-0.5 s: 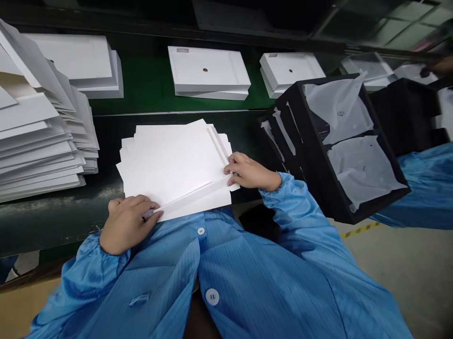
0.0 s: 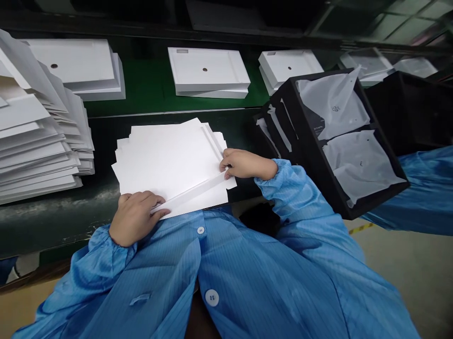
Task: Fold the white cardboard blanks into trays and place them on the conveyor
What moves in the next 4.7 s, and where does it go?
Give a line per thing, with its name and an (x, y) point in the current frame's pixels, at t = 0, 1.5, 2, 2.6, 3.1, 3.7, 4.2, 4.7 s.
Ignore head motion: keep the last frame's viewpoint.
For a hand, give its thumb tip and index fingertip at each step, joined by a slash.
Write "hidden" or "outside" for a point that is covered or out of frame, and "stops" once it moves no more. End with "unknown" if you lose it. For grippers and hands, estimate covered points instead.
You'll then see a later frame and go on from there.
white cardboard tray blank: (174, 167) (179, 187) (184, 184) (184, 185) (185, 185) (184, 184) (182, 189) (185, 202)
left hand: (166, 209)/(162, 204) (155, 167)/(151, 150) (165, 169)/(161, 155) (163, 171)/(160, 153) (163, 170)/(158, 152) (163, 171)/(158, 151) (159, 167)/(157, 161) (167, 201)/(165, 188)
right hand: (226, 176)/(222, 173) (215, 205)/(215, 193) (216, 158)/(211, 145) (219, 162)/(218, 148) (216, 162)/(215, 146) (218, 164)/(213, 147) (217, 164)/(213, 153) (217, 192)/(214, 179)

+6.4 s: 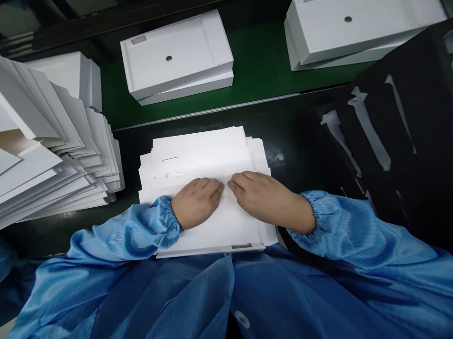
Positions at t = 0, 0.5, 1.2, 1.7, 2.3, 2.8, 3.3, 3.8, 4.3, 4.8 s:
left hand: (217, 194)/(221, 188) (218, 185)/(219, 185) (217, 179)/(221, 169) (217, 179)/(221, 169) (217, 178)/(222, 167) (217, 179)/(223, 166) (217, 178)/(222, 165) (220, 180)/(220, 168) (217, 184)/(219, 174) (215, 184)/(217, 179)
right hand: (241, 190)/(231, 187) (239, 181)/(235, 185) (239, 176)/(229, 167) (246, 178)/(234, 169) (251, 177)/(245, 175) (250, 178)/(247, 166) (247, 179)/(246, 174) (224, 182)/(222, 170) (226, 182)/(225, 176) (226, 183)/(227, 180)

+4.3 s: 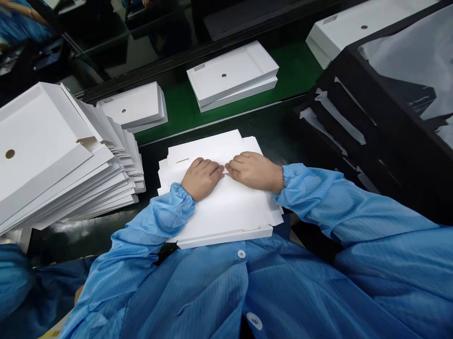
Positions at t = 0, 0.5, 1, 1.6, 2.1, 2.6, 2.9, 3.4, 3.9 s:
white cardboard tray blank: (222, 200) (219, 202) (230, 207) (230, 209) (230, 209) (229, 210) (229, 208) stops
left hand: (223, 175)/(224, 168) (221, 175)/(222, 172) (208, 182)/(209, 169) (214, 183)/(212, 171) (209, 186)/(210, 174) (201, 190)/(202, 179) (201, 190)/(201, 177) (203, 191)/(200, 177) (198, 195)/(190, 176)
right hand: (230, 172)/(229, 169) (229, 171)/(231, 172) (228, 178)/(223, 168) (219, 182)/(214, 172) (216, 180)/(215, 178) (214, 182)/(215, 180) (208, 190)/(202, 179) (208, 189)/(203, 178) (208, 190)/(202, 175)

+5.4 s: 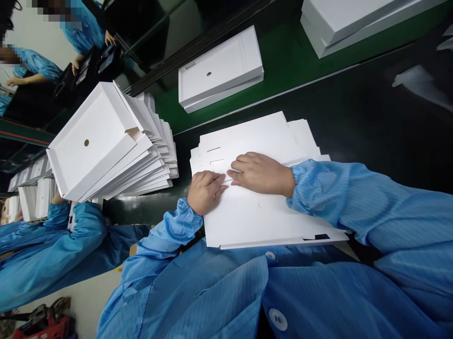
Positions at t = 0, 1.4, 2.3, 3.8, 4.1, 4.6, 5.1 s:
white cardboard tray blank: (258, 206) (251, 196) (243, 193) (248, 197) (247, 197) (251, 198) (252, 199)
left hand: (227, 187)/(225, 176) (207, 174)/(208, 173) (201, 170)/(203, 169) (211, 177)/(213, 171) (214, 172)/(217, 172) (223, 173)/(225, 172) (228, 173)/(236, 171)
right hand: (233, 182)/(232, 174) (262, 166)/(262, 158) (285, 154)/(283, 154) (278, 157)/(276, 162) (281, 159)/(282, 165) (255, 166)/(260, 170) (241, 172)/(249, 173)

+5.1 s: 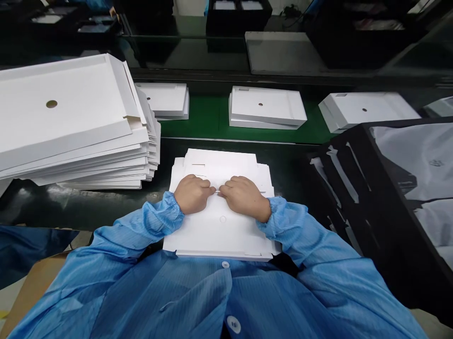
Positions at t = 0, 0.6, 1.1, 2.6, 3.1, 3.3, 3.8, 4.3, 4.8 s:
white cardboard tray blank: (223, 219) (237, 209) (239, 197) (211, 209) (211, 213) (211, 218) (212, 225) (210, 222) (209, 220)
left hand: (208, 190)/(214, 191) (196, 185)/(193, 165) (201, 162)/(197, 158) (190, 162)/(200, 155) (194, 172)/(199, 169) (195, 181)/(198, 178) (208, 194)/(206, 183) (206, 191)/(207, 183) (204, 184)/(206, 182)
right hand: (220, 193)/(224, 195) (249, 181)/(252, 187) (264, 178)/(269, 184) (241, 169)/(239, 161) (237, 178)/(238, 174) (232, 192)/(235, 188) (218, 201)/(220, 183) (218, 193)/(220, 186) (218, 183)/(221, 185)

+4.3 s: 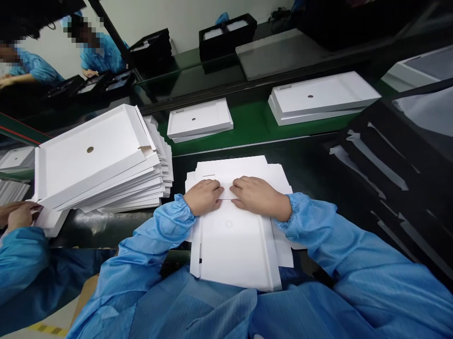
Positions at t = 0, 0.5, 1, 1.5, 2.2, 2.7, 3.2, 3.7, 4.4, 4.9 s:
white cardboard tray blank: (230, 231) (228, 229) (228, 227) (228, 228) (228, 224) (232, 222) (236, 197) (57, 144) (88, 158) (86, 160)
left hand: (221, 200)/(222, 192) (218, 193)/(220, 191) (218, 185)/(222, 176) (218, 184)/(221, 178) (213, 182)/(216, 178) (209, 179)/(218, 174) (163, 166)/(166, 167) outside (38, 190)/(11, 181) (113, 184)/(106, 170)
right hand: (233, 200)/(234, 193) (231, 191)/(235, 192) (230, 186)/(228, 178) (233, 184)/(233, 182) (255, 181)/(252, 182) (252, 173)/(251, 173) (295, 169)/(284, 168) (285, 181)/(279, 179) stops

